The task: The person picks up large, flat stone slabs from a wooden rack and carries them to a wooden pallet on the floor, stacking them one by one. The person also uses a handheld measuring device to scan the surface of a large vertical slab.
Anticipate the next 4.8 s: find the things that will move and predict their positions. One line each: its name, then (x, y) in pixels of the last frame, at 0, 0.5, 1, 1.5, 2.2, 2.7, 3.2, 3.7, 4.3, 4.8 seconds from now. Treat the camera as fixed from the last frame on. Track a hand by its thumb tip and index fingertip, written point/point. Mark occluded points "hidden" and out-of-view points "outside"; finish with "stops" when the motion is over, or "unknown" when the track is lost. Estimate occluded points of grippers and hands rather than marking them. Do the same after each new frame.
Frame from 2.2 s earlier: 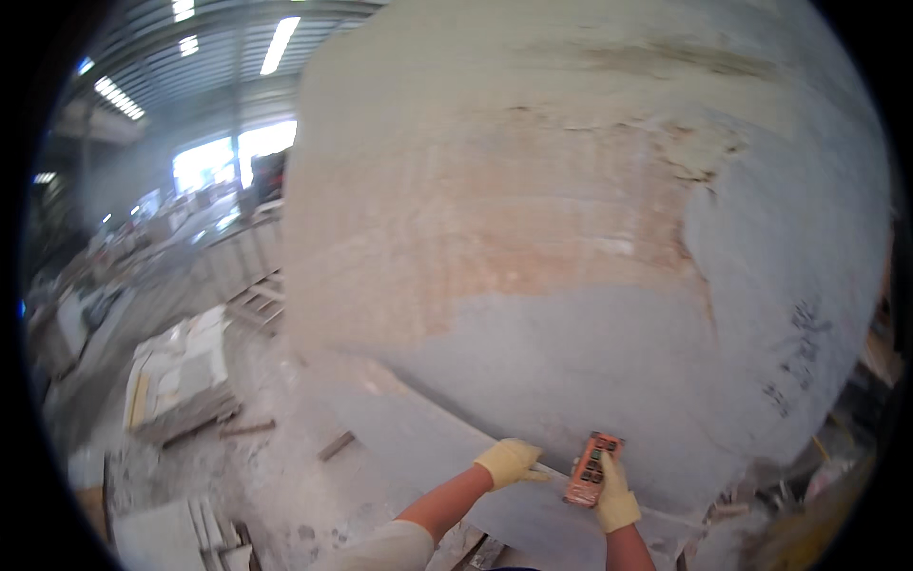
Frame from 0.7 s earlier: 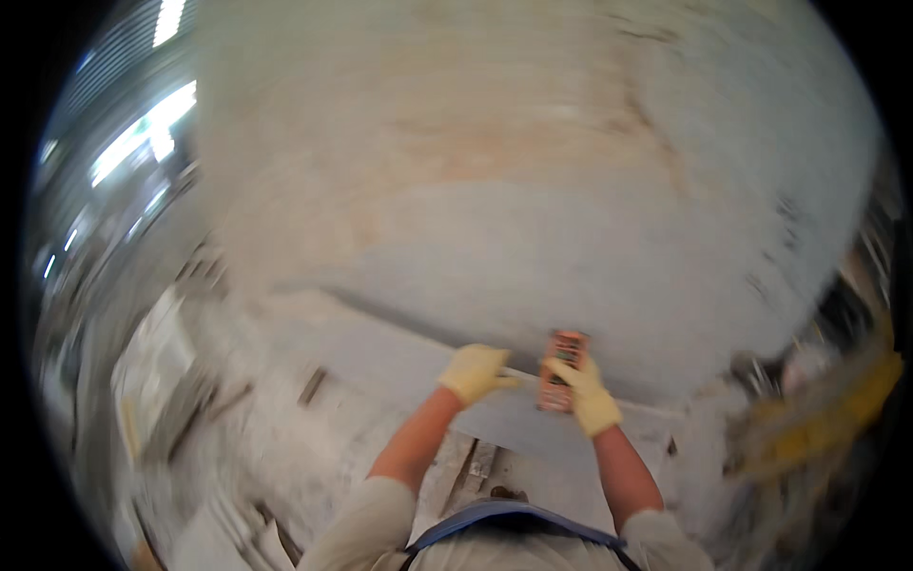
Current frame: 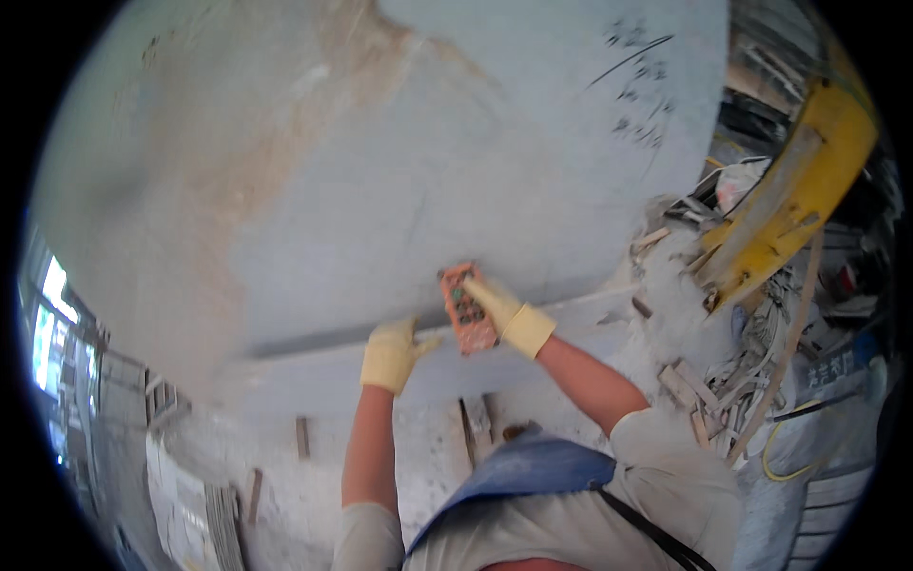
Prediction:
left hand: (438, 339)/(416, 321) (439, 338)/(414, 318) (440, 336)/(416, 317) (440, 334)/(415, 325) (439, 335)/(413, 327) (456, 336)/(441, 319) (475, 329)/(458, 317) (490, 322)/(467, 319) (479, 323)/(462, 323) (483, 323)/(464, 316)

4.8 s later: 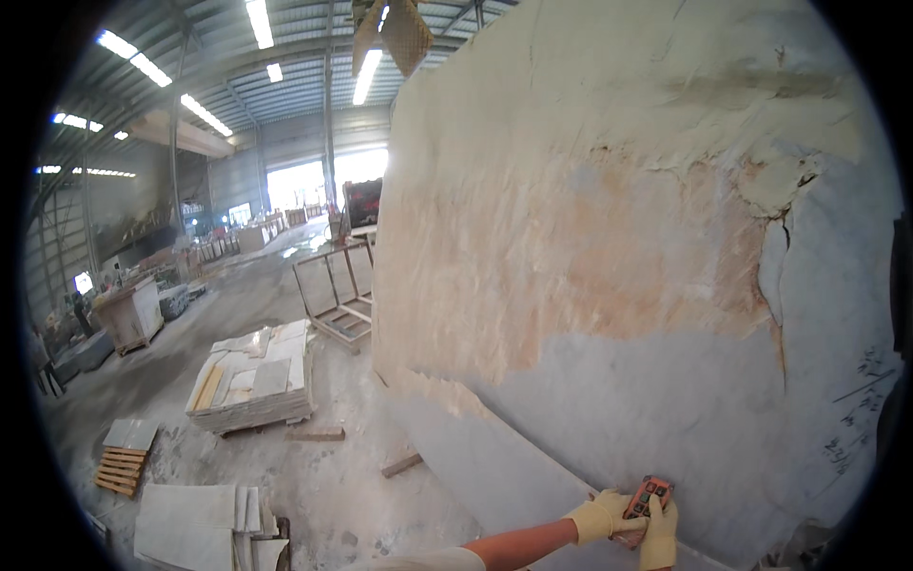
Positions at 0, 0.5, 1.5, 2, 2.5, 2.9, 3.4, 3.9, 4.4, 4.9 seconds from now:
metal slab lifting clamp: (391, 31) (391, 31) (391, 31) (391, 31) (391, 31) (458, 122) (422, 156) (438, 194) (473, 268) (484, 290)
left hand: (642, 527)/(633, 514) (631, 529)/(638, 515) (620, 498)/(616, 482) (600, 491)/(598, 473) (429, 351)/(444, 313) (374, 181)/(383, 146) (385, 182)/(384, 162) (386, 201)/(377, 190) (450, 239)/(435, 238) (461, 277)/(445, 271)

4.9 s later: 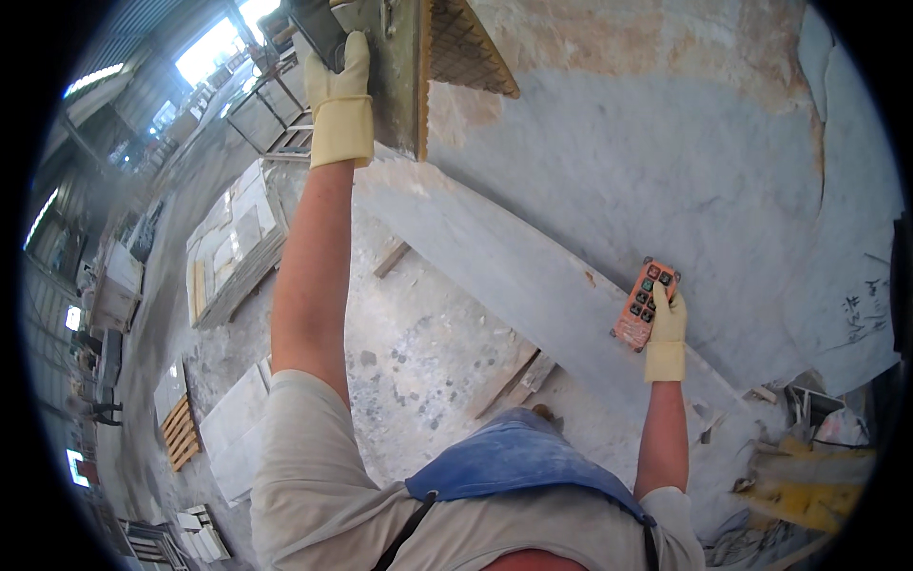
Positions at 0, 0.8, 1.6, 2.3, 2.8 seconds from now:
orange crane remote control: (646, 304) (648, 306) (650, 305) (659, 311) (664, 317)
metal slab lifting clamp: (399, 43) (406, 82) (419, 117) (424, 147) (425, 151)
left hand: (358, 36)/(341, 39) (390, 93)/(378, 88) (421, 142)/(411, 138) (441, 176)/(434, 168) (443, 186)/(432, 180)
right hand: (658, 283)/(654, 279) (661, 286)/(657, 281) (661, 286)/(659, 281) (674, 293)/(671, 284) (680, 298)/(678, 290)

